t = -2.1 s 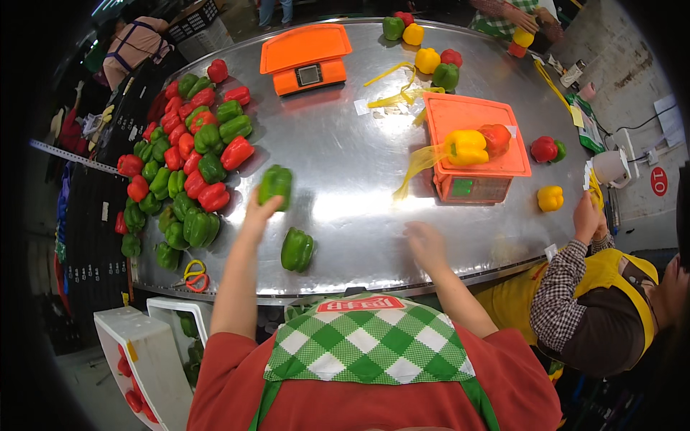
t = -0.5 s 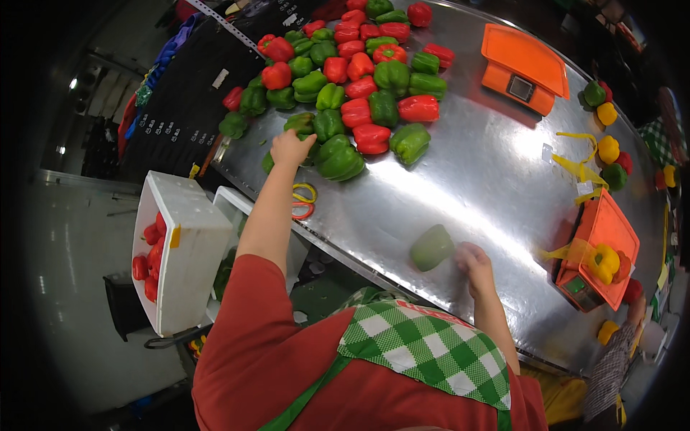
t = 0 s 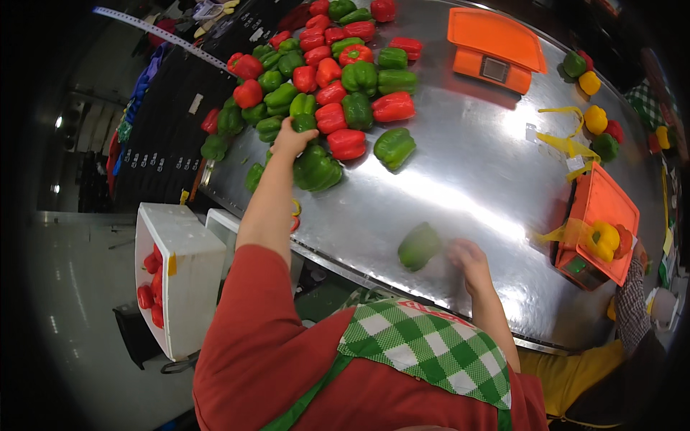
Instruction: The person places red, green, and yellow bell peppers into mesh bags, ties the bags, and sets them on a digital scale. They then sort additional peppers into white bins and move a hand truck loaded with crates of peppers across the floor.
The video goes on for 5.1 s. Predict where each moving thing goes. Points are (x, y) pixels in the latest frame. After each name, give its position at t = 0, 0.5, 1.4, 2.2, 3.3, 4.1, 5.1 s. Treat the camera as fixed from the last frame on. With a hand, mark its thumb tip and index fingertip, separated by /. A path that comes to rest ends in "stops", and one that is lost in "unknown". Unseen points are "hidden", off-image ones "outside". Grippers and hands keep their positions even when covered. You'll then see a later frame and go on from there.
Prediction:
round green bell pepper: (304, 125) (481, 219) (610, 249) (612, 248) (365, 177) stops
left hand: (315, 130)/(291, 118) (464, 226)/(469, 186) (460, 242)/(462, 220) (436, 240)/(440, 226) (258, 153)/(242, 144) (265, 125)/(248, 120) (304, 66)/(295, 49)
right hand: (456, 246)/(455, 239) (478, 240)/(489, 209) (619, 253)/(614, 258) (603, 252)/(624, 251) (401, 184)/(417, 161) (401, 215)/(409, 195) (399, 215)/(407, 198)

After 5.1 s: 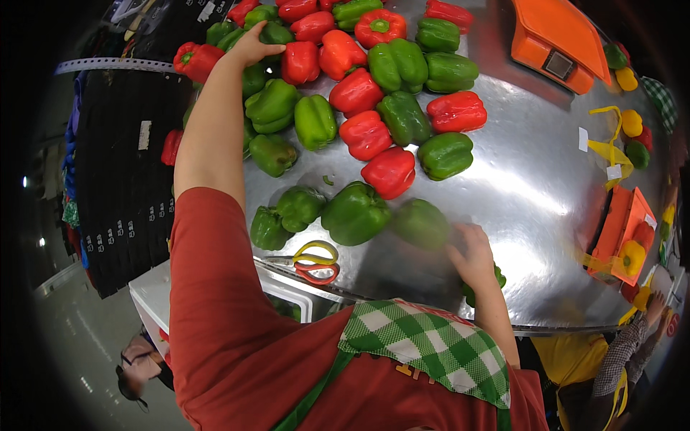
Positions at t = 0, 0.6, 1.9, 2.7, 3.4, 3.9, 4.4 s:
yellow mesh bag of bell peppers: (633, 254) (633, 254) (633, 254) (633, 254) (641, 275) (538, 333) (541, 352)
dark green bell pepper: (276, 37) (278, 44) (640, 277) (640, 290) stops
oblong green bell pepper: (481, 287) (481, 287) (481, 287) (468, 260) (452, 266) stops
left hand: (284, 43)/(263, 21) (289, 53)/(260, 28) (505, 293)/(506, 263) (450, 268)/(472, 247) (501, 304)/(513, 277) (541, 309)/(536, 307) (552, 315)/(553, 304)
right hand: (451, 247)/(457, 226) (451, 243)/(458, 223) (638, 253)/(637, 252) (589, 299)/(597, 295) (665, 271)/(664, 257) (565, 284)/(557, 276) (546, 328)/(548, 319)

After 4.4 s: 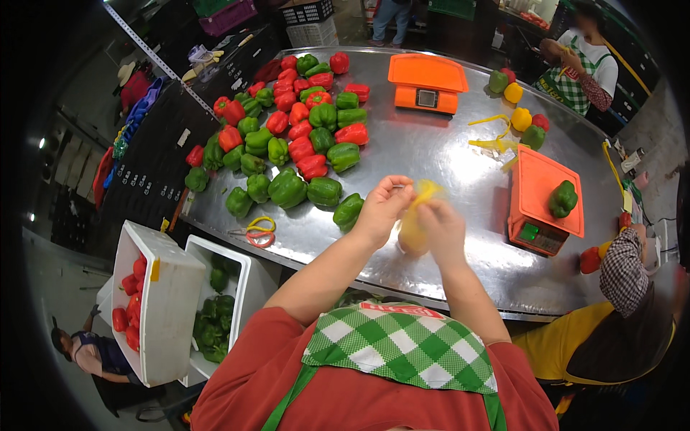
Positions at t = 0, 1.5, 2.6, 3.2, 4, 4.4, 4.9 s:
yellow mesh bag of bell peppers: (417, 221) (416, 232) (417, 218) (407, 220) (416, 221) (406, 222) (404, 217)
left hand: (408, 187)/(411, 186) (415, 215)/(414, 211) (400, 184)/(401, 195) (374, 193)/(376, 203) (385, 207)/(390, 212) (399, 222)/(395, 194) (401, 245)/(395, 205)
right hand: (418, 209)/(419, 205) (486, 190)/(477, 198) (439, 223)/(439, 221) (447, 198)/(441, 201) (439, 203)/(435, 207) (420, 216)/(416, 220) (508, 206)/(519, 201)

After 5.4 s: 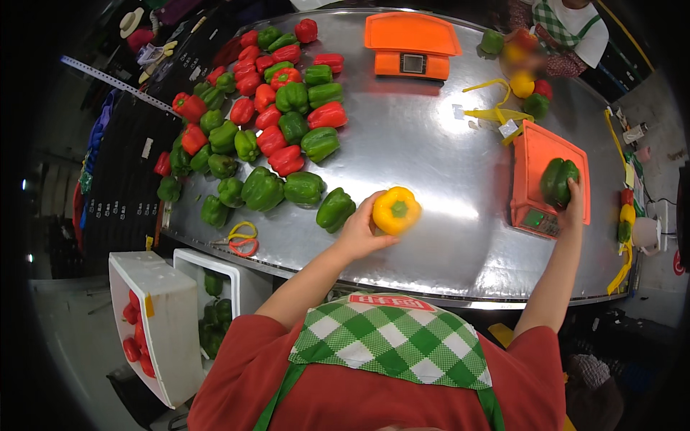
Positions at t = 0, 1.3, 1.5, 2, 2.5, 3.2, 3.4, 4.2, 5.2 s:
yellow mesh bag of bell peppers: (396, 211) (389, 225) (394, 228) (407, 227) (418, 213) (422, 208) (423, 204) (429, 204) (409, 139)
dark green bell pepper: (558, 182) (394, 195) (397, 197) (401, 201) (427, 199) (430, 203) (441, 186) (427, 191) (422, 126)
left hand: (397, 239)/(386, 193) (389, 202)/(393, 183) (394, 206)/(397, 185) (398, 208)/(400, 187) (382, 171)/(396, 154) (450, 126)/(455, 97) (446, 197)/(455, 132) (445, 150)/(445, 166) (436, 94)/(430, 87)
right hand: (567, 177)/(570, 170) (415, 211)/(412, 208) (412, 210)/(409, 211) (453, 201)/(447, 199) (492, 150)/(483, 155) (441, 139)/(436, 137) (457, 122)/(454, 127) (460, 149)/(448, 111) (487, 100)/(478, 84)

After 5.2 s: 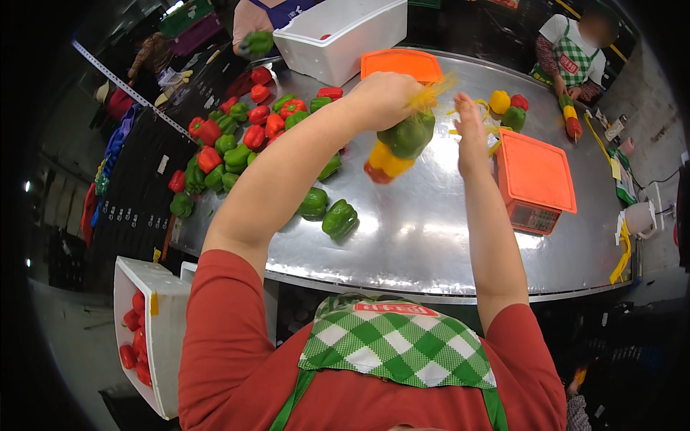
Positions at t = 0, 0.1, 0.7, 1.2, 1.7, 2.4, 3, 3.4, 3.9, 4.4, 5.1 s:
yellow mesh bag of bell peppers: (398, 148) (406, 167) (422, 197) (393, 218) (390, 209) (399, 192) (386, 181) (395, 190) (412, 185) (403, 191) (398, 182)
dark green bell pepper: (406, 131) (409, 143) (420, 197) (400, 216) (392, 200) (400, 173) (393, 164) (399, 174) (410, 177) (405, 188) (401, 179)
left hand: (417, 107)/(412, 103) (418, 111)/(412, 108) (443, 171)/(424, 165) (437, 193)/(426, 193) (412, 171)/(409, 169) (414, 128)/(412, 136) (422, 123)/(393, 123) (411, 134)/(391, 142) (409, 201)/(404, 198) (405, 173)/(396, 188) (389, 182)/(385, 182)
right hand: (460, 108)/(453, 98) (439, 115)/(427, 106) (448, 190)/(454, 153) (427, 214)/(431, 190) (394, 204)/(414, 179) (419, 136)/(401, 131) (504, 209)/(482, 205) (428, 212)/(410, 214) (420, 181)/(400, 179) (392, 190)/(383, 198) (375, 195)/(372, 192)

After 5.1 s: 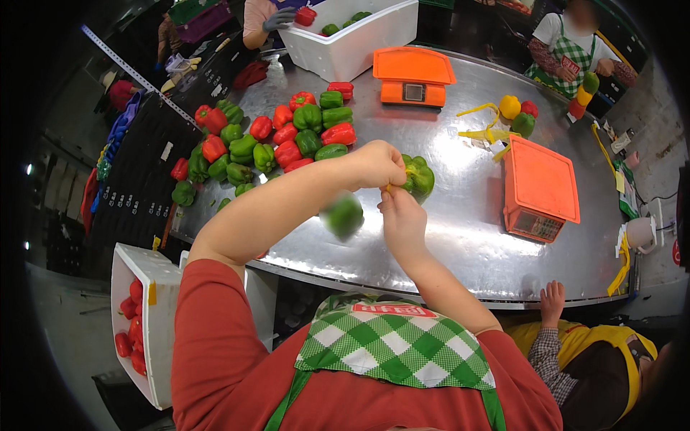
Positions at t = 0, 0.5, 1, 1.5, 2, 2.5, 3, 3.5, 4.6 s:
yellow mesh bag of bell peppers: (410, 182) (421, 193) (420, 214) (416, 212) (416, 209) (413, 205) (415, 195) (414, 193) (422, 189)
dark green bell pepper: (413, 179) (426, 184) (420, 215) (415, 214) (415, 212) (412, 207) (415, 196) (416, 192) (420, 192)
left hand: (400, 181)/(396, 181) (412, 178)/(415, 176) (419, 201)/(424, 198) (418, 199)/(422, 199) (419, 195)/(418, 196) (418, 190)/(417, 191) (420, 177)/(421, 176) (421, 171)/(425, 172) (423, 181)/(423, 178)
right hand: (386, 194)/(383, 190) (422, 201)/(425, 195) (435, 204)/(438, 199) (432, 194)/(434, 190) (429, 201)/(432, 197) (429, 187)/(432, 183) (427, 182)/(433, 177) (430, 178)/(434, 173) (440, 170)/(440, 171)

